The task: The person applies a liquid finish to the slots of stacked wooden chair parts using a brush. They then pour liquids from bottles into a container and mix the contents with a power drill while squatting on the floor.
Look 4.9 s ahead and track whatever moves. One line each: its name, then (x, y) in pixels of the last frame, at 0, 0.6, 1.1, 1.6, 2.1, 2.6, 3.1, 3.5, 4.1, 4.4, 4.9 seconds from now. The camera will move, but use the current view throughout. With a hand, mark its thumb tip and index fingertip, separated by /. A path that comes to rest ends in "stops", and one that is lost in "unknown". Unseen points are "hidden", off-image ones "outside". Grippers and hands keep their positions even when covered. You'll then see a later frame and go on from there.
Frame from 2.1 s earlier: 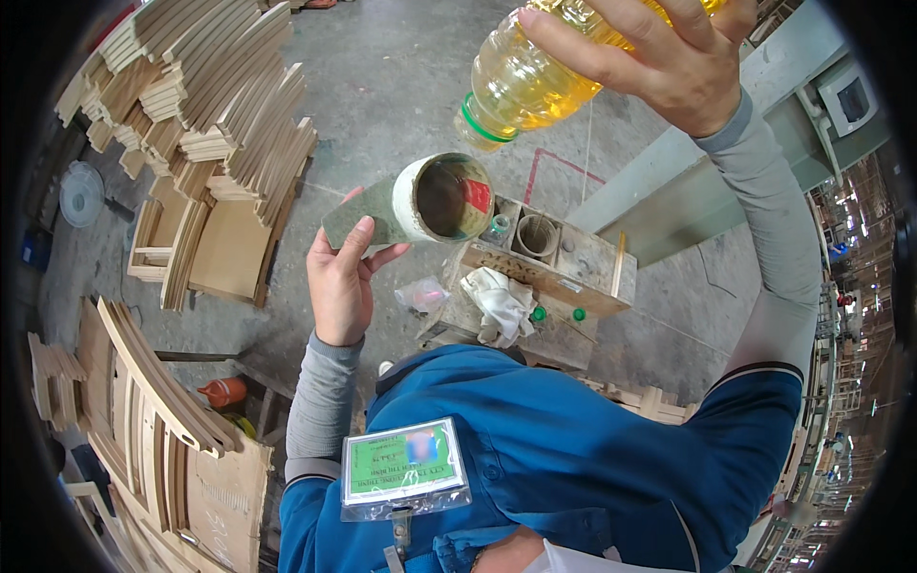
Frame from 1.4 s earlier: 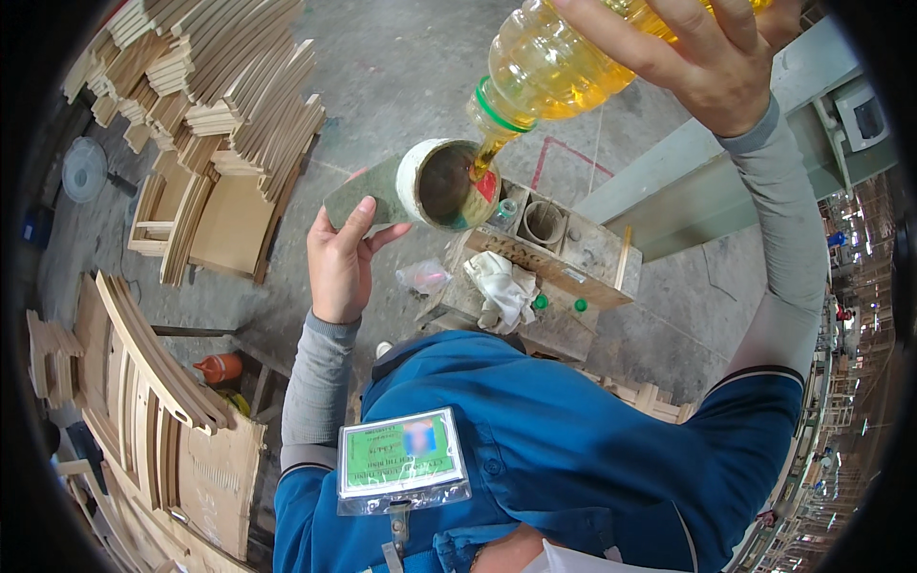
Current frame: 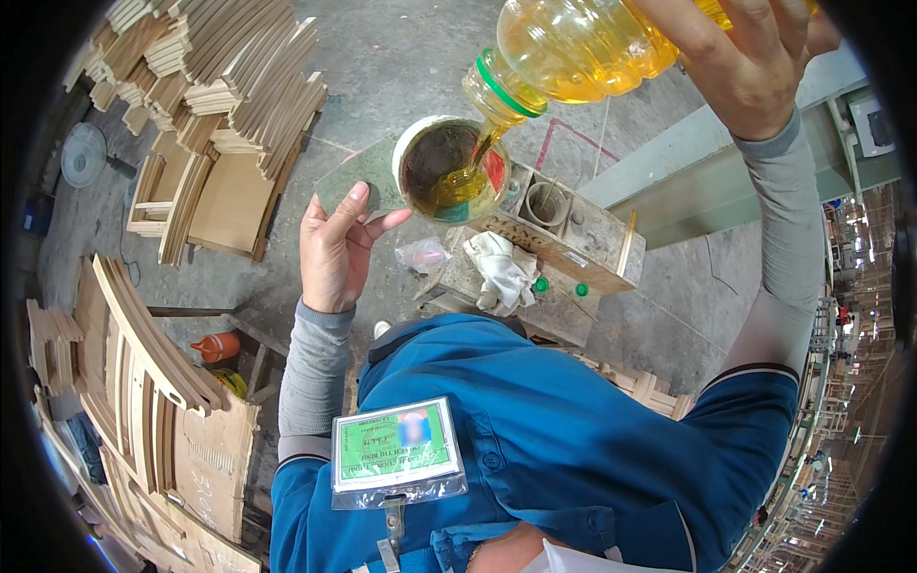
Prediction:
white mixing cup with flat handle: (446, 170) (441, 173) (427, 167) (398, 146) (401, 142) (438, 146) (489, 162) (455, 193) (422, 215) (395, 232) (389, 229)
plastic bottle of yellow liquid: (616, 36) (612, 41) (581, 63) (534, 105) (510, 117) (551, 163) (604, 163) (574, 159) (521, 156) (510, 170) (510, 170)
left hand: (359, 188)/(343, 196) (350, 197)/(337, 198) (333, 203)/(331, 177) (344, 185)/(319, 146) (350, 181)/(326, 143) (387, 190)/(365, 146) (429, 177)/(415, 152) (419, 210)/(397, 186) (388, 242)/(387, 228) (365, 265)/(346, 246) (354, 261)/(334, 239)
right hand: outside outside (623, 68)/(580, 11) (580, 121)/(542, 68) (554, 137)/(523, 83) (583, 202)/(532, 152) (641, 164)/(602, 142) (607, 156)/(588, 128) (541, 154)/(550, 134) (518, 189)/(529, 180) (508, 187)/(524, 178)

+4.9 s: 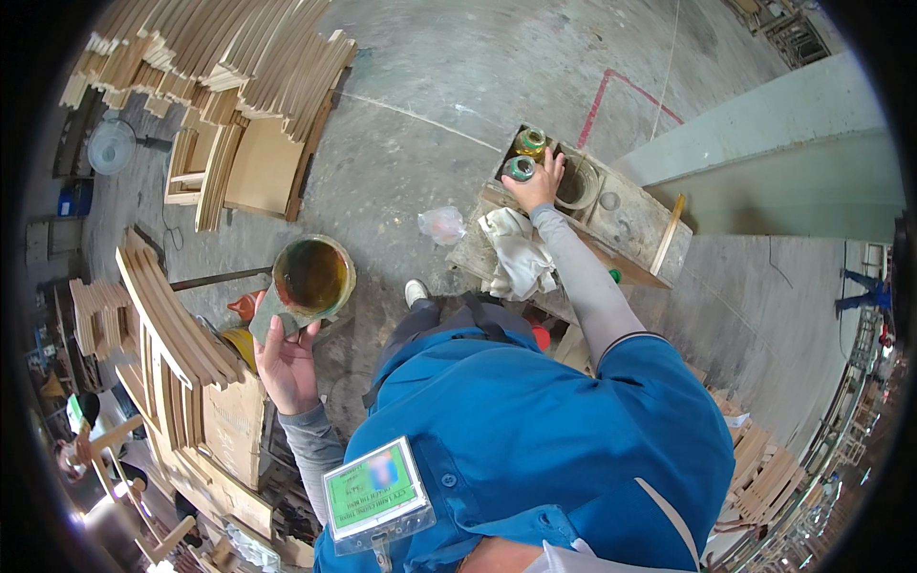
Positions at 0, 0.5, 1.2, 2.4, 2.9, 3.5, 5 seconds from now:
white mixing cup with flat handle: (312, 278) (286, 233) (302, 239) (274, 289) stops
plastic bottle of clear liquid: (519, 170) (547, 149) (594, 117) (492, 107) (486, 92) (479, 131) (498, 123)
left hand: (271, 323)/(261, 295) (243, 272)/(242, 246) (231, 268)/(239, 223) (219, 315)/(225, 266) (221, 314)/(224, 268) (220, 314)/(222, 268) (193, 329)/(208, 276)
right hand: (504, 178)/(527, 165) (544, 135)/(545, 134) (526, 162)/(408, 136) (320, 204)/(204, 301) (383, 234)/(167, 312) (374, 232)/(250, 247) (456, 216)/(328, 227)

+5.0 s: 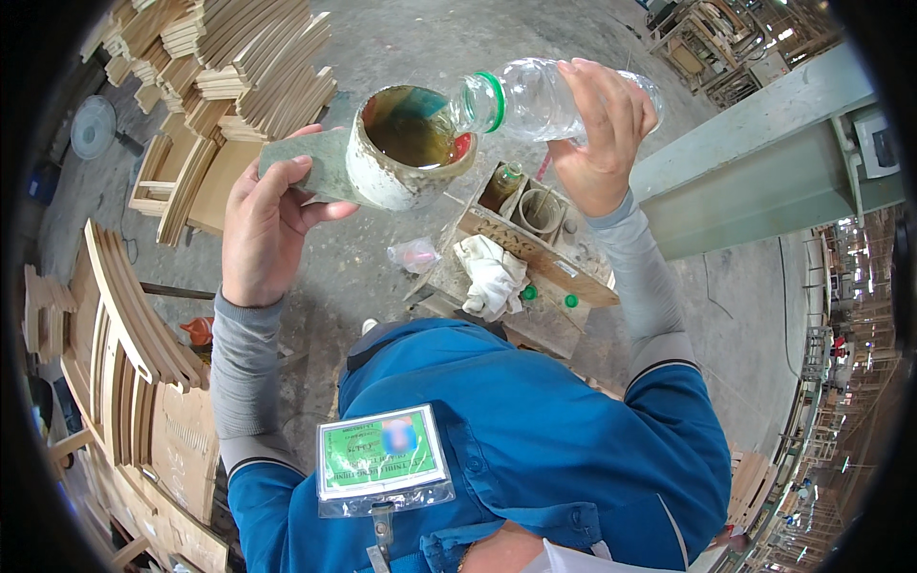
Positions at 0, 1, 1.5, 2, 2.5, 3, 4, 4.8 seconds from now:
white mixing cup with flat handle: (408, 146) (408, 139) (395, 133) (406, 111) (311, 270) (351, 445) outside outside
plastic bottle of clear liquid: (556, 100) (562, 93) (560, 95) (548, 129) (527, 176) (520, 212) hidden hidden
left hand: (299, 160)/(321, 132) (297, 131)/(327, 114) (289, 121)/(321, 116) (308, 106)/(336, 98) (294, 315)/(300, 296) (359, 495)/(356, 488) outside outside
right hand: (563, 120)/(554, 71) (562, 119)/(570, 64) (564, 115)/(568, 68) (546, 159)/(554, 97) (517, 179)/(541, 163) (517, 249)/(530, 219) (329, 515)/(326, 509) outside

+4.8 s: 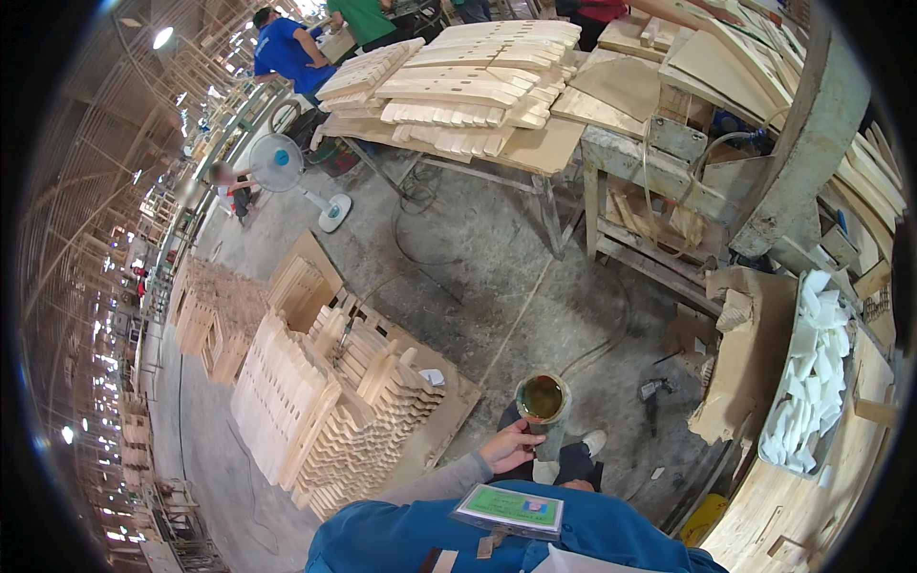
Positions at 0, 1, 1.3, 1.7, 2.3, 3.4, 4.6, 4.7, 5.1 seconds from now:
white mixing cup with flat handle: (542, 400) (575, 296) (599, 306) (612, 316) (622, 340) stops
metal mixing rod: hidden (659, 323) (659, 323) (662, 326) (652, 341) (627, 329) (627, 340) stops
gray pneumatic drill: (652, 395) (652, 395) (652, 395) (652, 395) (652, 395) (647, 369) (606, 392) (606, 391) (610, 384)
left hand: (541, 437)/(547, 419) (569, 314)/(572, 307) (591, 316)/(595, 311) (603, 325)/(606, 322) (609, 344)/(611, 341) (620, 328)/(619, 326) (623, 349)/(622, 351) stops
right hand: (551, 494)/(556, 490) (630, 337)/(627, 345) (643, 338)/(644, 343) (651, 331)/(652, 339) (647, 353)/(645, 354) (647, 375)/(656, 367) (613, 376)/(621, 373) stops

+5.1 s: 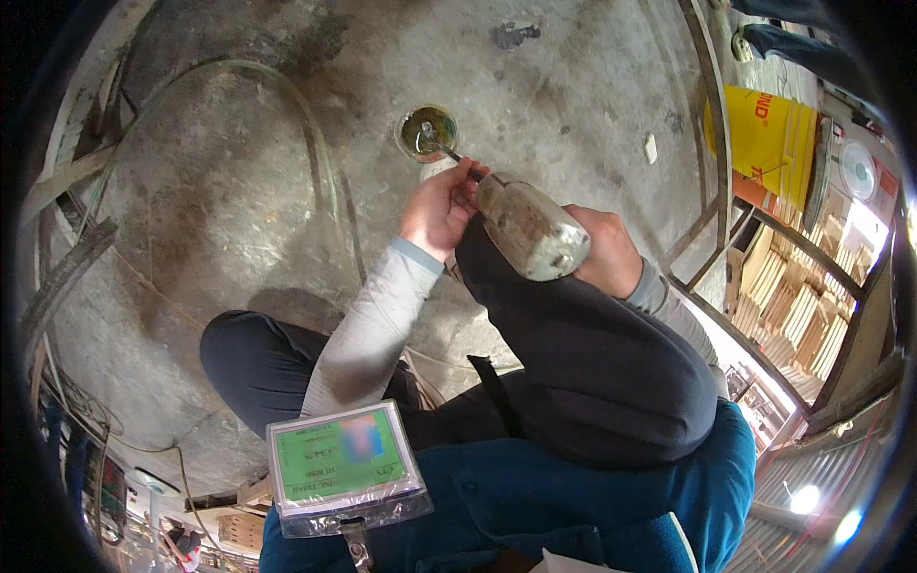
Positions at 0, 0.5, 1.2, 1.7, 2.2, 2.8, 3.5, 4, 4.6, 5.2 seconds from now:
metal mixing rod: (449, 152) (440, 141) (509, 116) (509, 85) (494, 45) (481, 27) (474, 101) (456, 125) (441, 129) (426, 145)
gray pneumatic drill: (530, 226) (504, 217) (471, 229) (489, 216) (502, 186) (493, 168) (500, 198) (519, 192) (498, 220) (497, 236)
small white scrap: (651, 149) (651, 149) (651, 149) (643, 142) outside outside outside outside hidden hidden
left hand: (461, 160)/(469, 161) (444, 174)/(475, 170) (437, 158)/(464, 171) (451, 144)/(486, 162) (450, 117)/(494, 128) (435, 105)/(486, 104) (454, 143)/(486, 145) (423, 174)/(458, 189) (436, 183)/(471, 181) (437, 191)/(471, 189)
right hand: (554, 255)/(553, 220) (536, 234)/(543, 207) (604, 104)/(597, 94) (639, 145)/(647, 140) outside outside (539, 203)/(542, 172) (541, 226)/(543, 195) (536, 234)/(546, 208) (534, 248)/(542, 222)

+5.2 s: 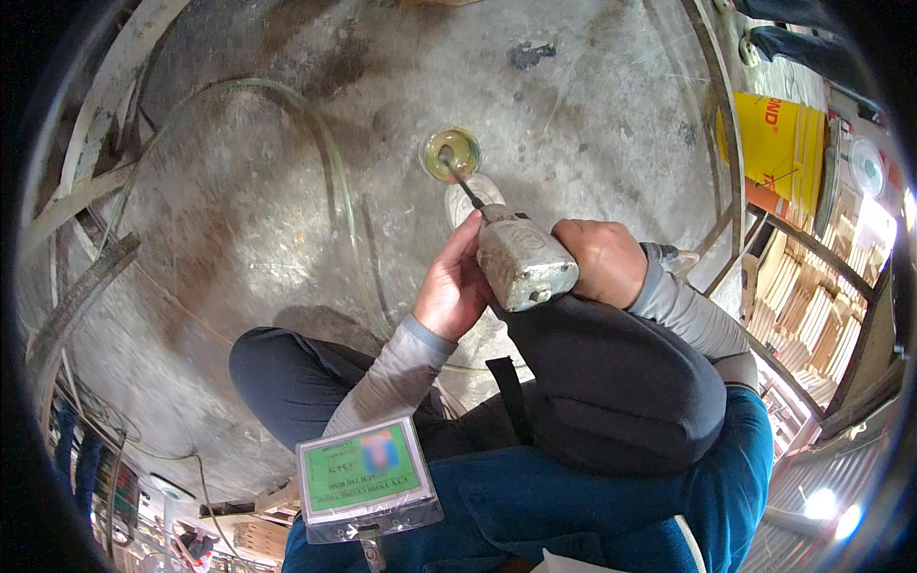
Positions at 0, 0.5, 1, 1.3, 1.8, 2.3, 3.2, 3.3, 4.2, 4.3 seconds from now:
metal mixing rod: (460, 179) (469, 184) (477, 180) (475, 182) (471, 173) (479, 179) (471, 174) (473, 173) (471, 186) (471, 186)
gray pneumatic drill: (524, 259) (536, 260) (544, 260) (541, 258) (529, 252) (540, 257) (525, 249) (526, 251) (531, 267) (532, 268)
left hand: (468, 218)/(499, 214) (481, 216)/(512, 216) (490, 216)/(513, 215) (488, 219)/(515, 216) (475, 212)/(500, 208) (484, 214)/(510, 215) (468, 207)/(494, 201) (468, 209)/(495, 204) (480, 223)/(508, 221) (480, 224)/(507, 221)

